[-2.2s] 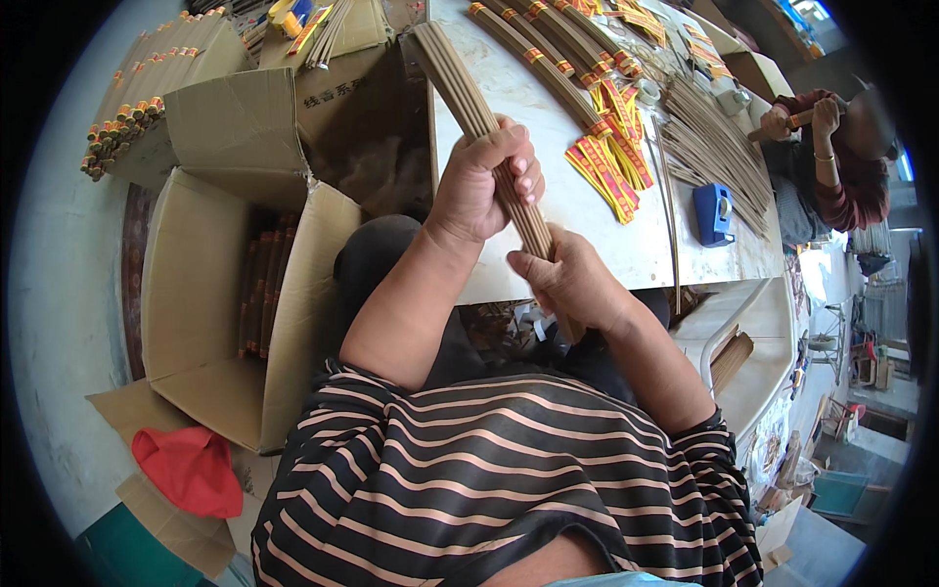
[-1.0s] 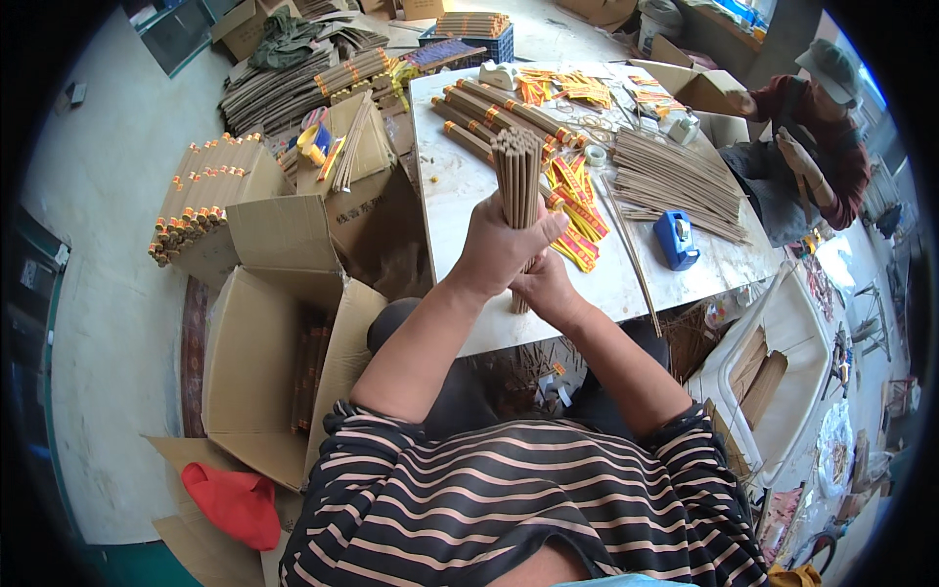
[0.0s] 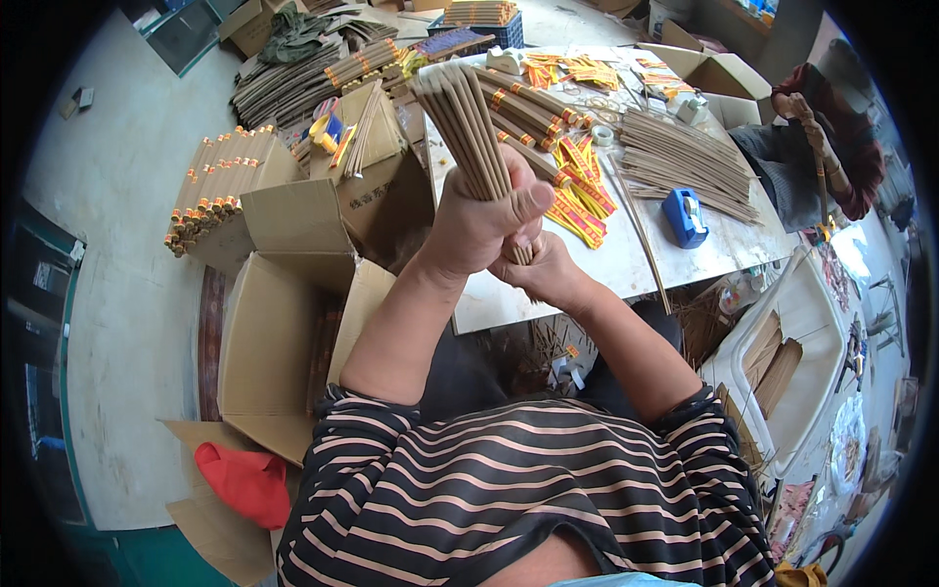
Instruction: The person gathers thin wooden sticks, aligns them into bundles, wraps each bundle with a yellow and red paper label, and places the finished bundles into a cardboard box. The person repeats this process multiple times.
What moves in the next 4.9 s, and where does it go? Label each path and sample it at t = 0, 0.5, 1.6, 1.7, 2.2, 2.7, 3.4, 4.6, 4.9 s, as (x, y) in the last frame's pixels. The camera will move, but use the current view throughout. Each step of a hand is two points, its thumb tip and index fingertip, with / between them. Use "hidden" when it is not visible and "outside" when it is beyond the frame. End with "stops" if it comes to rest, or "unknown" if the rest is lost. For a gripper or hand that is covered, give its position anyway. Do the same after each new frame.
bundle of thin wooden sticks: (496, 194) (487, 187) (564, 304) (562, 311) (559, 319) (502, 327) (480, 296) stops
left hand: (546, 191)/(515, 200) (530, 174)/(506, 185) (569, 323)/(553, 303) (583, 336)/(564, 324) (570, 338)/(555, 309) (521, 350)/(510, 340) (504, 317)/(490, 320) stops
right hand: (486, 265)/(500, 262) (488, 269)/(503, 268) (599, 221)/(605, 243) (594, 222)/(600, 242) (582, 241)/(591, 262) (645, 138)/(637, 144) (572, 228)/(585, 223) (590, 213)/(597, 215) (588, 233)/(598, 235)

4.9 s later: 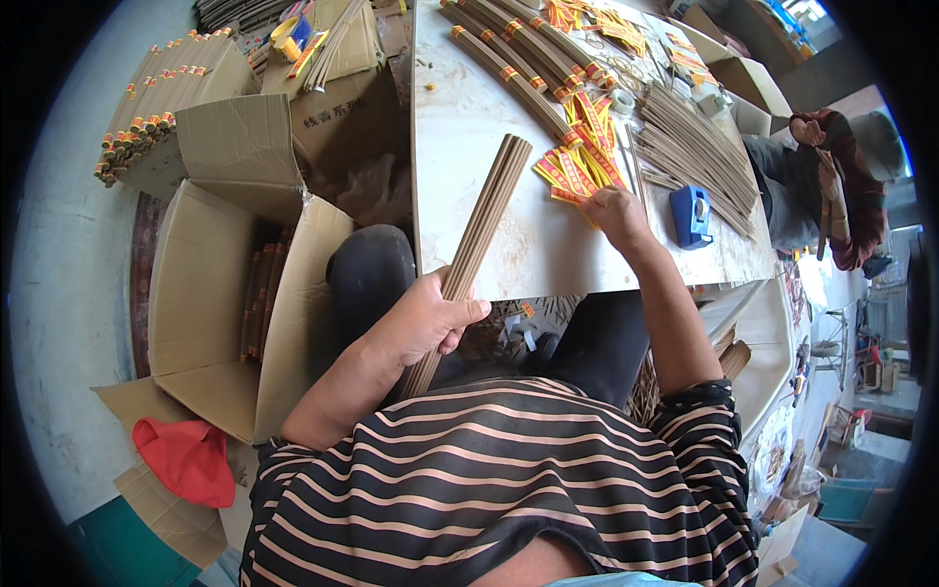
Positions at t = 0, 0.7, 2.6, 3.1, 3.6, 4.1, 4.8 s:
bundle of thin wooden sticks: (461, 273) (481, 262) (511, 286) (513, 309) (529, 337) (542, 343) (542, 343)
yellow and red paper label: (593, 214) (519, 306) (525, 266) (522, 298) (529, 337) (543, 350) (540, 352)
yellow and red paper label: (575, 198) (590, 216) stops
left hand: (490, 305)/(468, 304) (509, 307)/(499, 294) (545, 305)/(549, 297) (532, 333)/(534, 311) (541, 361)/(535, 346) (537, 332)/(545, 357) (533, 331)/(543, 361)
right hand: (585, 205)/(593, 209) (524, 316)/(530, 310) (535, 274)/(546, 294) (531, 306)/(533, 320) (540, 341)/(541, 358) (546, 353)/(548, 363) (545, 353)/(555, 357)

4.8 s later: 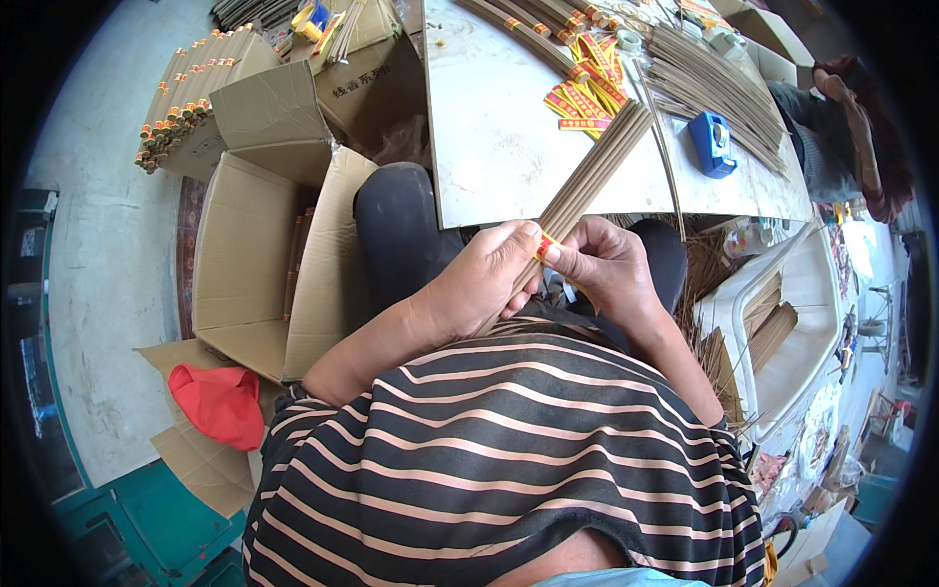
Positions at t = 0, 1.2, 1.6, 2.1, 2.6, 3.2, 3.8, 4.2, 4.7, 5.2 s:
bundle of thin wooden sticks: (546, 239) (544, 233) (561, 247) (584, 262) (579, 253) (569, 240) (563, 228) (558, 222) (557, 234) (567, 221)
yellow and red paper label: (544, 248) (545, 245) (556, 264) (565, 281) (561, 270) (548, 250) (556, 254) (553, 242) stops
left hand: (532, 222)/(550, 261) (533, 233)/(545, 216) (547, 244)/(555, 206) (556, 253)/(544, 223) (552, 249)/(563, 291) (556, 258)/(559, 226) (540, 256)/(551, 202) (534, 256)/(550, 191) (554, 270)/(552, 197) (554, 246)/(558, 257)
right hand: (548, 247)/(564, 258) (555, 253)/(537, 258) (561, 265)/(545, 249) (573, 296)/(554, 252) (563, 281)/(556, 243) (563, 246)/(556, 239) (564, 221)/(565, 230) (554, 232)/(560, 214) (559, 247)/(562, 213) (558, 258)/(569, 224)

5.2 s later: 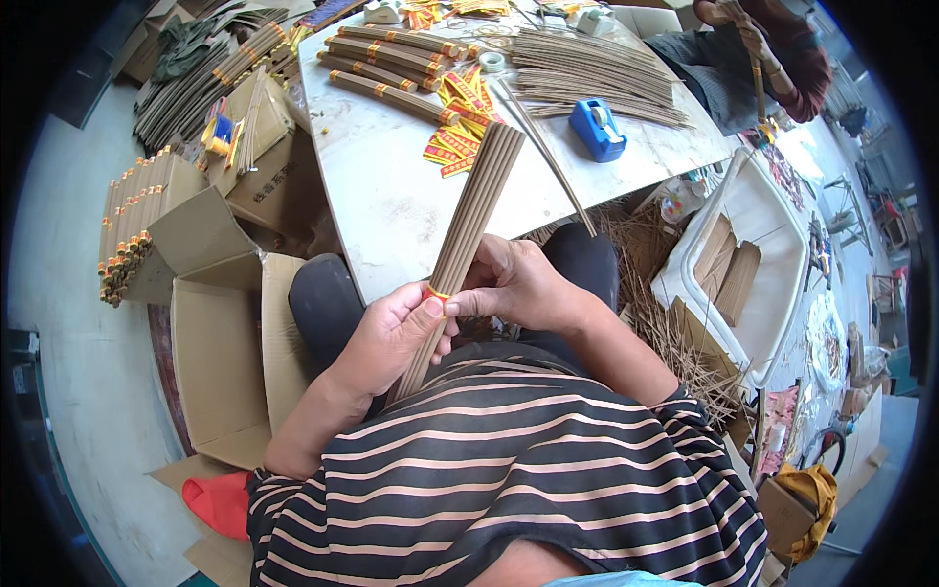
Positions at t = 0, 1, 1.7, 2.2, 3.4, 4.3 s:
bundle of thin wooden sticks: (448, 271) hidden hidden (443, 241) (409, 276) (419, 275)
yellow and red paper label: (437, 295) hidden hidden (436, 265) (416, 275) (420, 276)
small piece of clear tape: hidden (611, 138) (607, 146) (613, 145) (425, 298) (427, 292)
right hand: (447, 308)/(454, 272) (609, 134)/(612, 136) (611, 143)/(612, 147) (611, 145)/(611, 151) (420, 287)/(429, 295) (426, 295)/(444, 292)

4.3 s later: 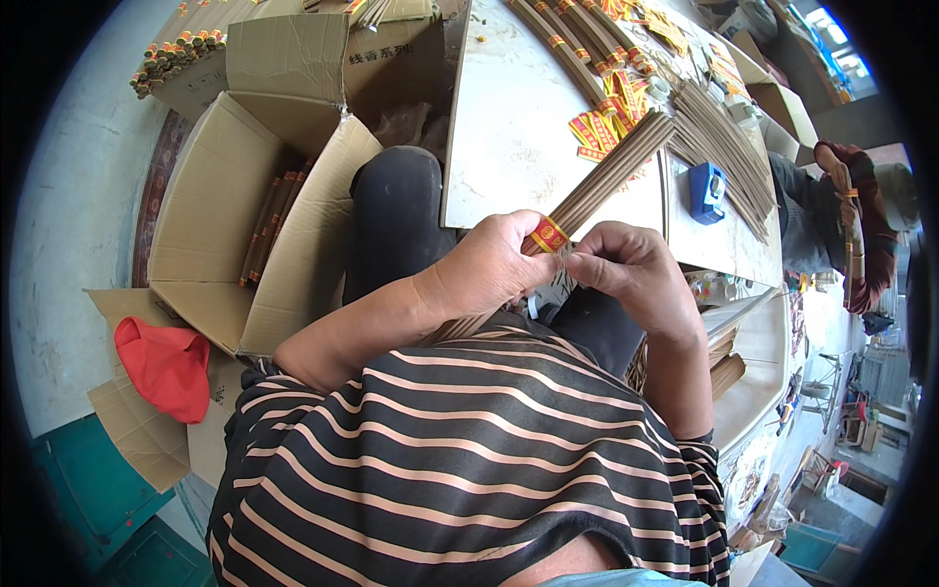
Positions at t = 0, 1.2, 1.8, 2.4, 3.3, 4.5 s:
bundle of thin wooden sticks: (549, 235) (549, 235) (556, 231) (561, 228) (568, 238) (564, 137)
yellow and red paper label: (549, 236) (549, 238) (552, 238) (550, 245) (550, 260) (562, 164)
left hand: (565, 263)/(562, 249) (561, 266)/(560, 252) (554, 233)/(561, 256) (543, 217)/(573, 215) (551, 221)/(586, 208) (576, 173)/(578, 147)
right hand: (567, 262)/(575, 268) (559, 252)/(570, 261) (552, 255)/(566, 256) (555, 258)/(562, 248) (552, 243)/(543, 230) (539, 257)/(533, 234)

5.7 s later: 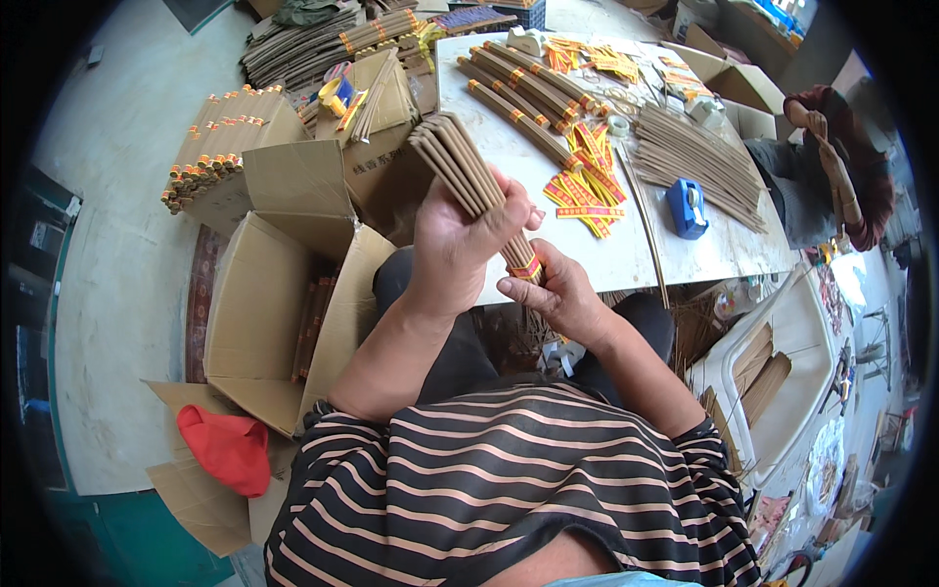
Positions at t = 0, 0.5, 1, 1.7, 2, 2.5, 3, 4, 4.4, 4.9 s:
bundle of thin wooden sticks: (511, 242) (535, 199) (528, 207) (534, 198) (530, 192) (537, 196) (512, 265) (466, 384) (497, 346) (494, 323)
left hand: (521, 211)/(512, 185) (584, 148)/(554, 133) (549, 90)/(527, 93) (596, 124)/(557, 71) (588, 134)/(539, 71) (602, 160)/(586, 132) (584, 267)/(579, 229) (519, 317)/(533, 346) (512, 305)/(527, 334) (506, 292)/(519, 321)
right hand: (502, 283)/(517, 276) (499, 230)/(504, 204) (494, 228)/(512, 236) (495, 221)/(497, 204) (495, 214)/(497, 194) (494, 221)/(495, 197) (556, 221)/(570, 214) (527, 331)/(521, 320) (523, 305)/(519, 296) (586, 218)/(584, 206)

